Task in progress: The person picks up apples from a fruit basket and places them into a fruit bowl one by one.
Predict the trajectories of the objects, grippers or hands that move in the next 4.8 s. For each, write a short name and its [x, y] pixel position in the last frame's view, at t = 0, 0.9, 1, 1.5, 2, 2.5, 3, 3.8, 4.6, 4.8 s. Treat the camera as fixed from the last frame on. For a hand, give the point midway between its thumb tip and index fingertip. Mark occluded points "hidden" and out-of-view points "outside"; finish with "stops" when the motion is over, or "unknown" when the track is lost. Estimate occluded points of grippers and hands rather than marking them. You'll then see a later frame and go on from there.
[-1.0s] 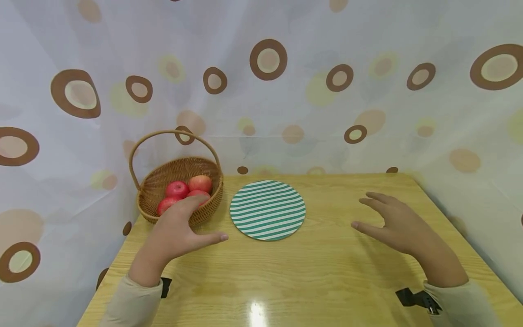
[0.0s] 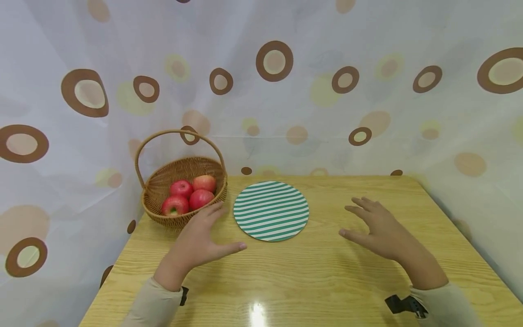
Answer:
left hand: [244, 223] [259, 227] [260, 226] [263, 227] [266, 225] [270, 224] stops
right hand: [344, 217] [320, 216] [318, 216] [308, 217] [300, 219] [295, 220] [291, 217] [285, 220] stops

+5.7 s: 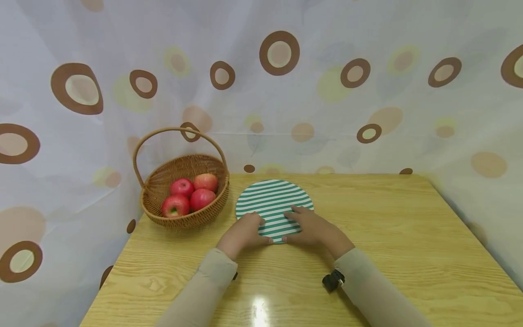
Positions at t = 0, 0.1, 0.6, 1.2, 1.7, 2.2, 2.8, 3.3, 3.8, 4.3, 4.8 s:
round green-and-white striped plate: [275, 211] [275, 211] [275, 211] [283, 218] [288, 222] [295, 228] [305, 234] [314, 239] [326, 244] [333, 247] [334, 247]
left hand: [275, 229] [274, 229] [275, 229] [280, 241] [285, 248] [292, 255] [299, 262] [308, 264] [321, 269] [329, 272] [329, 272]
right hand: [288, 222] [288, 222] [289, 222] [295, 231] unknown

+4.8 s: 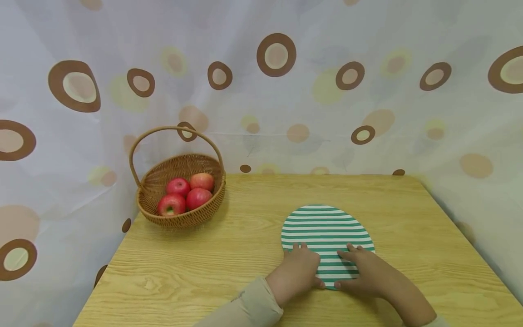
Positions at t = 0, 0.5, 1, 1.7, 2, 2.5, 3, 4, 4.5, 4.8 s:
left hand: [323, 270] [325, 270] [325, 273] [327, 275] [326, 277] [325, 278] [313, 270] [274, 248] [264, 245] [257, 240]
right hand: [338, 264] [338, 265] [340, 268] [341, 270] [341, 271] [343, 267] [335, 251] [313, 248] [304, 242] [301, 240]

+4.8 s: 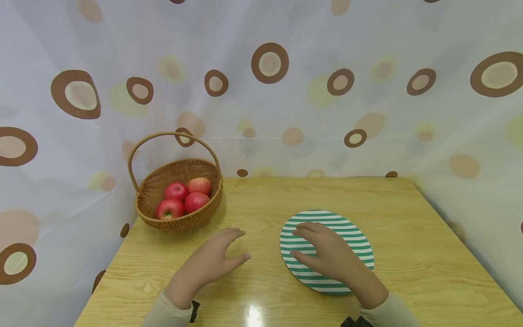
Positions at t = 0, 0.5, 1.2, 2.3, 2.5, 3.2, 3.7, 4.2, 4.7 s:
left hand: [254, 241] [246, 239] [235, 234] [220, 225] [218, 224] [207, 222] [194, 220] [184, 216] [177, 212]
right hand: [296, 240] [291, 239] [288, 231] [273, 217] [270, 216] [262, 214] [252, 213] [241, 209] [230, 207]

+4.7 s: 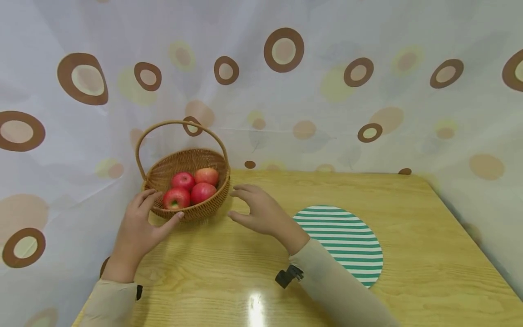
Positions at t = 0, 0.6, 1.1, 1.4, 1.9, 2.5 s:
right hand: [237, 202] [224, 199] [220, 194] [215, 196] [209, 197] [211, 192]

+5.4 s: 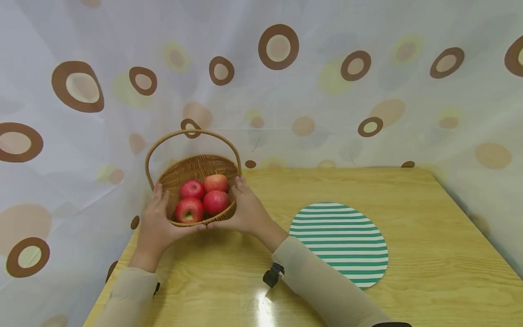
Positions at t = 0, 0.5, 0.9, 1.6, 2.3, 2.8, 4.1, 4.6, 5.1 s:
wicker basket of red apples: [197, 193] [203, 195] [207, 199] [218, 204] [228, 211] [234, 217] [243, 220] stops
left hand: [194, 206] [199, 210] [205, 213] [216, 221] [226, 230] [232, 235] [241, 239] [238, 241] [235, 241]
right hand: [227, 200] [233, 204] [238, 211] [251, 220] [261, 229] [267, 236] [276, 243] stops

